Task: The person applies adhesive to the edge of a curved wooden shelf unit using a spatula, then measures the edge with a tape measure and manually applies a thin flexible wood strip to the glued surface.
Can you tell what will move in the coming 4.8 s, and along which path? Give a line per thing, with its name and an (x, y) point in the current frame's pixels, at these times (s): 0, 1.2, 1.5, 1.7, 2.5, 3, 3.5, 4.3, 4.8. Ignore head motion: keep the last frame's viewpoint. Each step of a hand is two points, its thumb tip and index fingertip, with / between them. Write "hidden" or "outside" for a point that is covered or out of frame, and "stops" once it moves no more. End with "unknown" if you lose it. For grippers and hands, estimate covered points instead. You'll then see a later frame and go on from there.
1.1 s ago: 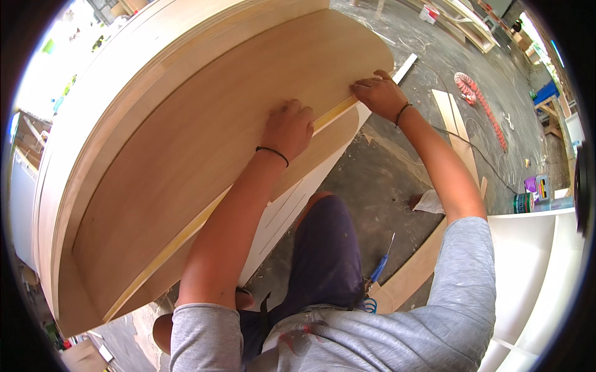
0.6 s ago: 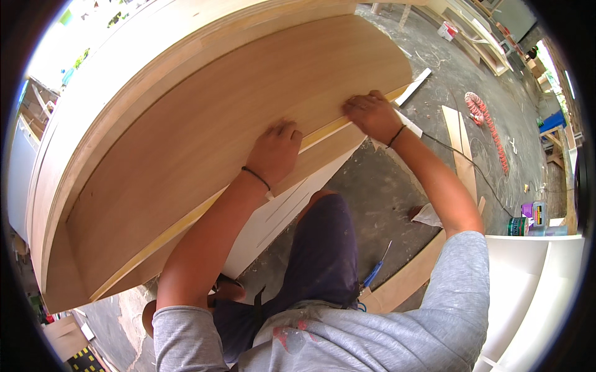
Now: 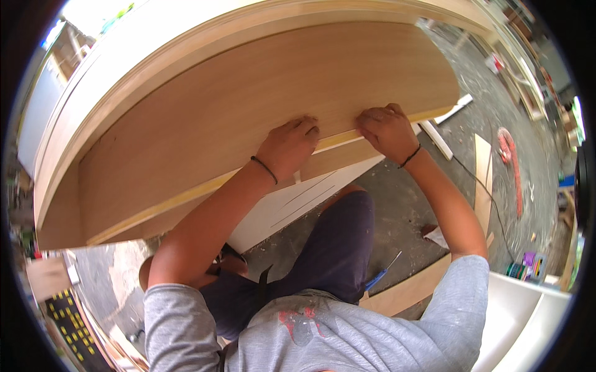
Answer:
left hand: (307, 144)/(311, 134) (256, 147)/(252, 145) (261, 136)/(260, 138) (254, 143)/(252, 142) (220, 179)/(227, 169) (189, 187)/(196, 174) (227, 138)/(231, 119) (237, 126)/(236, 101) (235, 123)/(239, 100)
right hand: (361, 129)/(362, 127) (329, 121)/(326, 112) (321, 122)/(322, 113) (302, 129)/(302, 121) (293, 151)/(292, 146) (297, 150)/(290, 141) (318, 199)/(314, 189) (343, 226)/(346, 218) (370, 292)/(377, 282)

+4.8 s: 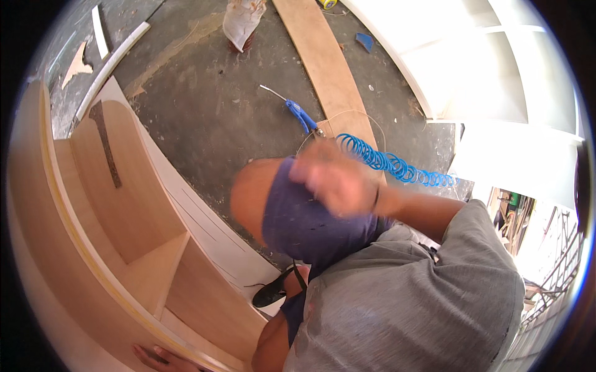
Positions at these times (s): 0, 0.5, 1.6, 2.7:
small flat wooden block: (323, 129) (328, 135) (74, 40) (65, 45)
left hand: (155, 349)/(135, 343) (133, 337)/(119, 331) (127, 292)/(107, 298) (122, 289)/(104, 294)
right hand: (317, 171)/(302, 162) (330, 137)/(328, 125) (75, 46)/(78, 41) (64, 53)/(71, 43)

